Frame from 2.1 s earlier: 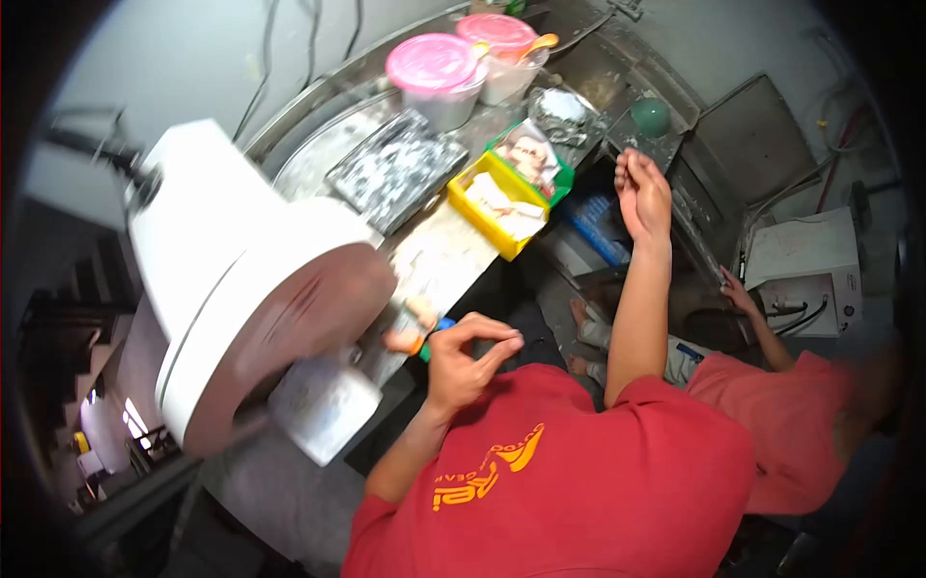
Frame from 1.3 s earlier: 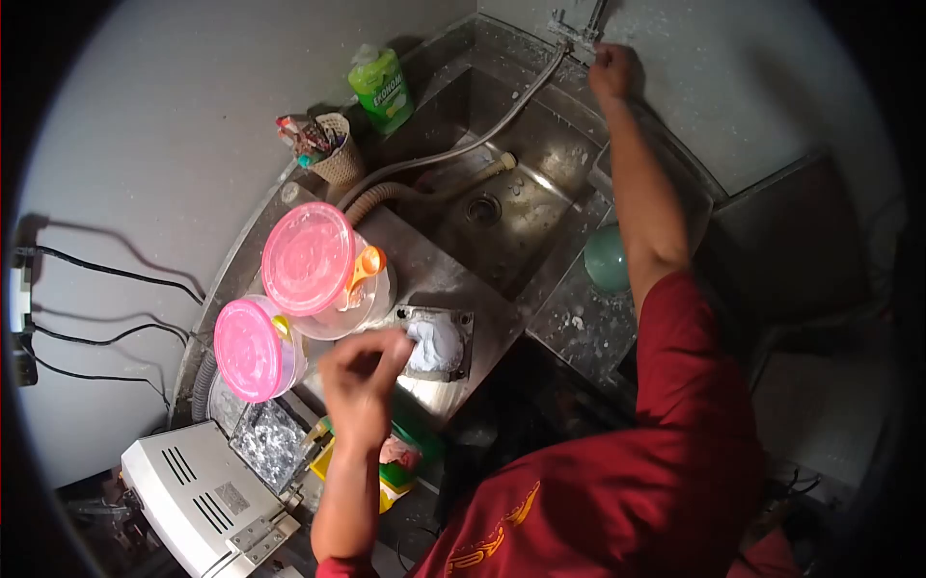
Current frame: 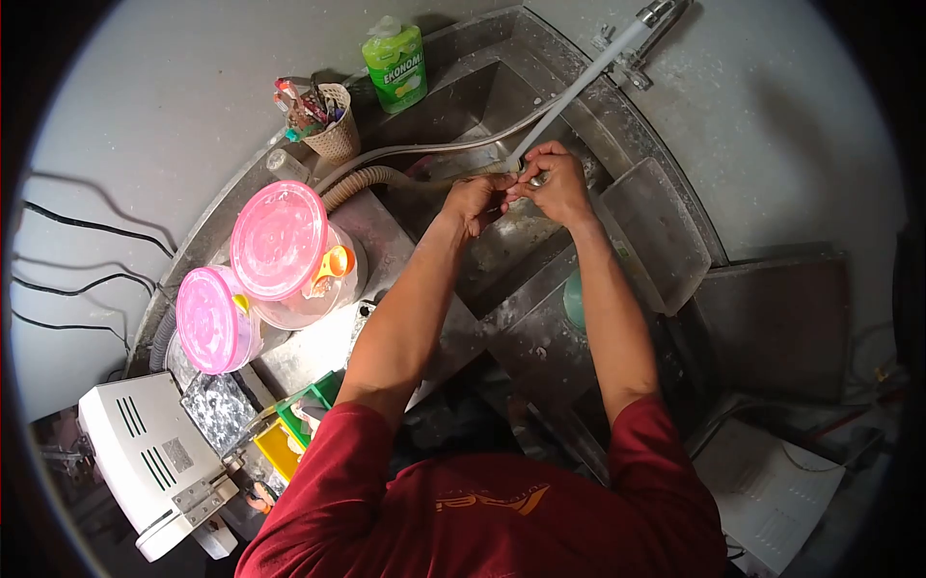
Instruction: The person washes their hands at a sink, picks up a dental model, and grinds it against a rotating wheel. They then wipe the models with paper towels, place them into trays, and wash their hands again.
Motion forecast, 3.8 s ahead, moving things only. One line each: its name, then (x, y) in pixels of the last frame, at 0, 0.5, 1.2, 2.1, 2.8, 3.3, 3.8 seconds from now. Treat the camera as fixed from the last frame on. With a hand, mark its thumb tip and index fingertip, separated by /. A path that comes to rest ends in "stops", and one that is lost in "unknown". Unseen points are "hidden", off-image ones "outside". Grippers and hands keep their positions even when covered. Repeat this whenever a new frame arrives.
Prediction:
left hand: (510, 175)/(513, 180) (484, 168)/(479, 168) (469, 192)/(483, 198) (453, 178)/(466, 182) (526, 194)/(525, 179) (498, 179)/(486, 172) (483, 196)/(481, 191)
right hand: (514, 188)/(524, 179) (471, 188)/(459, 196) (478, 200)/(476, 188) (466, 187)/(464, 182) (480, 154)/(470, 149) (481, 180)/(471, 180) (481, 200)/(482, 202)

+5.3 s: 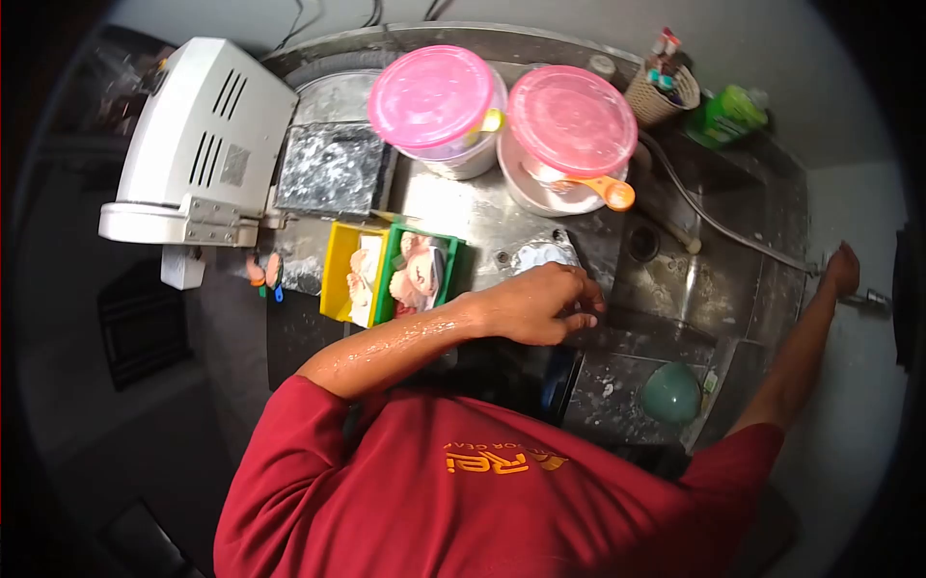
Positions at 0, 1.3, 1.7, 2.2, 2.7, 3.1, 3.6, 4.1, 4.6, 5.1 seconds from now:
pink dental model with reddish patches: (356, 289) (356, 289) (356, 289) (356, 289) (356, 289) (334, 286) (300, 282) (273, 279) (256, 289) (220, 330)
pink horseshoe-shaped dental model: hidden (357, 268) (357, 268) (357, 268) (357, 268) hidden hidden hidden hidden (299, 270)
metal faucet handle: (831, 269) (823, 304) stops
left hand: (587, 325)/(593, 311) (291, 330)/(291, 321) (270, 340)/(271, 330) (257, 323)/(259, 313) (264, 325)/(269, 310) (270, 327)/(275, 313) (277, 306)/(273, 273) (263, 286)/(275, 266) (241, 287)/(259, 276) (213, 316)/(227, 319)
right hand: (844, 244)/(845, 243) (408, 134)/(411, 125) (340, 175)/(344, 169) (359, 166)/(348, 155) (344, 261)/(345, 257) (354, 282)/(360, 279) (301, 277)/(311, 273) (347, 278)/(351, 272) (342, 278)/(353, 271) (298, 288)/(306, 275)

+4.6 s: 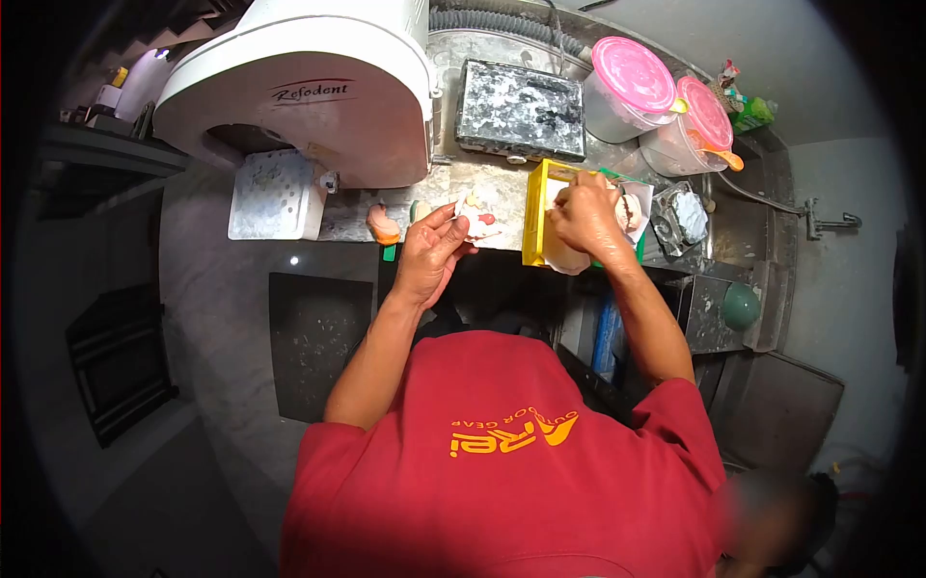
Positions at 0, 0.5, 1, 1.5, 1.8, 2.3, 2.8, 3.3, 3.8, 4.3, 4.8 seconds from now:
pink dental model with reddish patches: (479, 220) (384, 295) hidden hidden hidden hidden (201, 233) (207, 228) (214, 223) (221, 214) (205, 202)
pink horseshoe-shaped dental model: hidden (585, 188) (420, 248) (327, 255) (271, 253) (255, 185) (252, 170) (250, 166) (244, 186) (247, 172) (242, 161)
left hand: (463, 215)/(473, 207) (377, 272)/(400, 275) (223, 123)/(240, 126) (248, 103)/(249, 113) (258, 115)/(258, 123) (199, 175)/(208, 189) (215, 215)/(220, 223) (222, 212)/(226, 218) (228, 207)/(228, 197) (240, 200)/(237, 186) (230, 186)/(230, 171)
right hand: (556, 214)/(561, 209) (592, 205)/(592, 194) (422, 283)/(426, 253) (337, 295)/(342, 275) (290, 281)/(279, 265) (275, 209)/(255, 195) (262, 194)/(250, 178) (258, 191)/(242, 171) (240, 204)/(247, 188) (242, 186)/(249, 184) (234, 172)/(237, 172)

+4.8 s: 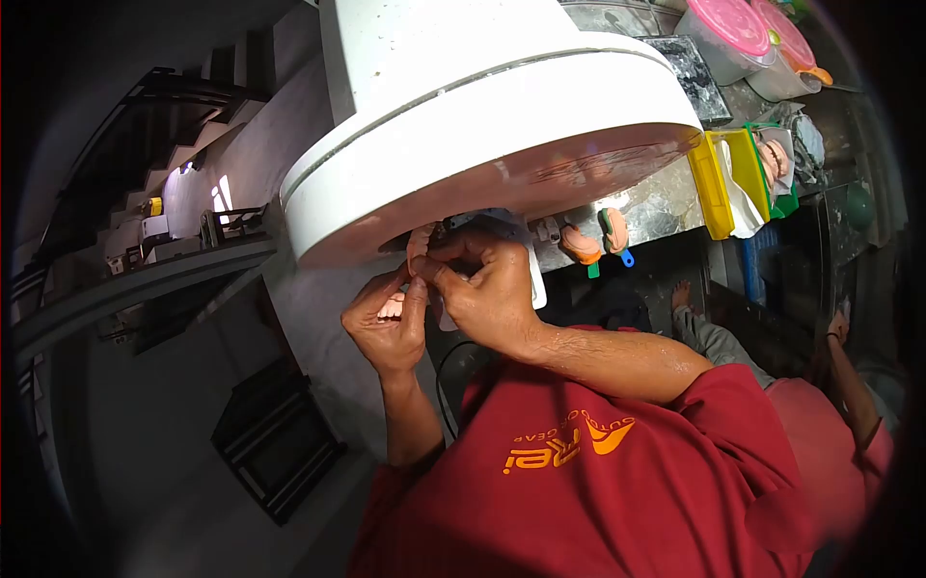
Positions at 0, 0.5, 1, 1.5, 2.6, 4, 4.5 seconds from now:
pink dental model with reddish patches: (392, 306) (388, 312) (417, 317) (435, 284) (431, 268) (452, 290) (443, 247)
pink horseshoe-shaped dental model: (421, 244) (445, 261) (480, 238) (479, 220) (479, 212) (646, 191) (636, 191)
left hand: (418, 278)/(409, 261) (422, 293)/(421, 280) (441, 290)/(427, 274) (447, 254)/(446, 245) (436, 232)/(447, 233) (470, 313)/(431, 293) (439, 279)/(422, 268)
right hand: (430, 265)/(430, 262) (474, 269)/(481, 246) (481, 270)/(487, 254) (469, 258)/(470, 243) (463, 247)/(459, 239) (649, 206)/(649, 193) (458, 284)/(438, 268)

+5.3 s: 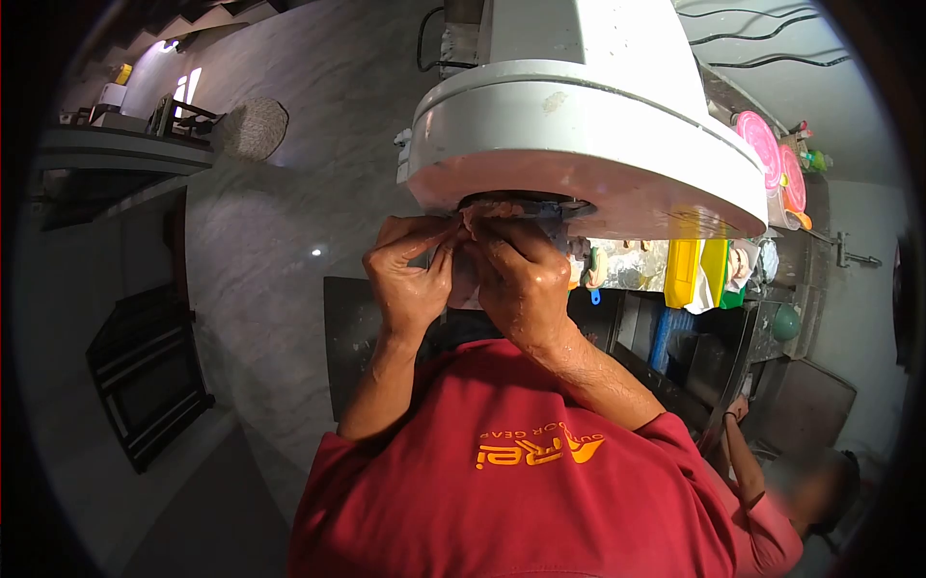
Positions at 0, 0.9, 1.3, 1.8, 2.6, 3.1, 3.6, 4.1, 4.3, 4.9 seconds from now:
pink dental model with reddish patches: (489, 214) (485, 224) (480, 228) (473, 242) (493, 220) (493, 218) (515, 224) (517, 227) (511, 219) (508, 214)
left hand: (456, 236)/(458, 220) (465, 255)/(461, 237) (473, 261)/(469, 246) (460, 254)/(450, 234) (479, 238)/(462, 212) (478, 234)/(464, 208) (498, 260)/(505, 243) (512, 255)/(506, 242) (506, 242)/(500, 229) (509, 233)/(502, 226)
right hand: (480, 244)/(474, 220) (499, 267)/(483, 246) (501, 277)/(487, 252) (520, 275)/(499, 254) (527, 242)/(520, 229) (524, 239)/(519, 225) (537, 262)/(536, 242) (526, 263)/(536, 243) (521, 254)/(527, 232) (522, 245)/(525, 215)

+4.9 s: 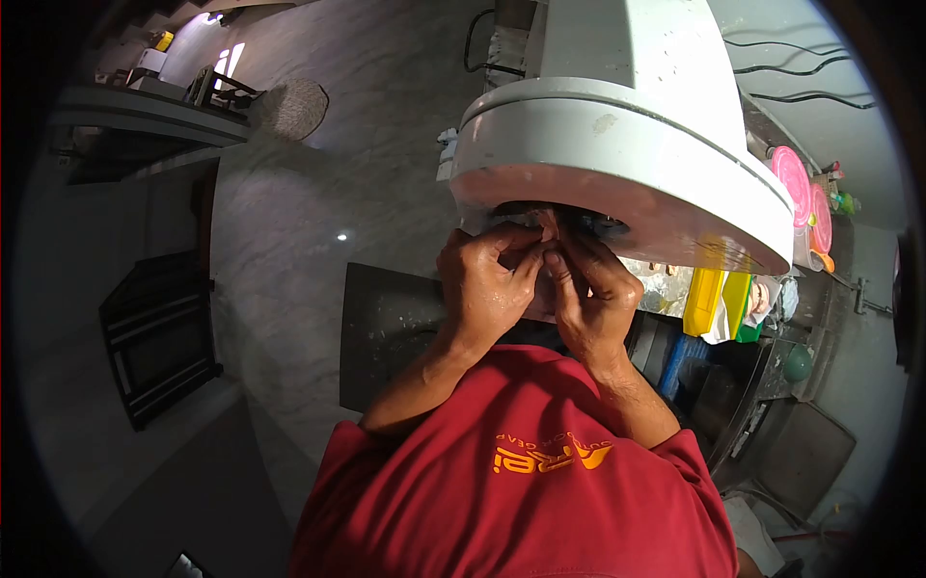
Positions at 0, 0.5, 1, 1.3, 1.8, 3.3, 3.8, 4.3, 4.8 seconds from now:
pink dental model with reddish patches: (543, 224) (546, 223) (549, 218) (554, 220) (588, 301) (669, 275) (820, 283) (852, 299) (862, 308)
pink horseshoe-shaped dental model: (663, 269) (663, 269) (663, 269) (663, 269) (663, 269) hidden hidden (846, 307) hidden
left hand: (541, 243)/(535, 235) (549, 238)/(544, 233) (553, 223)/(551, 218) (559, 228)/(553, 223) (541, 329)/(537, 323) (434, 122)/(425, 117) (400, 292)/(415, 287) (531, 342)/(529, 345) (590, 365)/(583, 366)
right hand: (553, 256)/(559, 227) (562, 258)/(570, 241) (567, 250)/(571, 238) (570, 252)/(574, 236) (598, 305)/(601, 278) (680, 272)/(684, 271) (826, 293)/(827, 282) (855, 302)/(854, 296) (862, 308)/(861, 307)

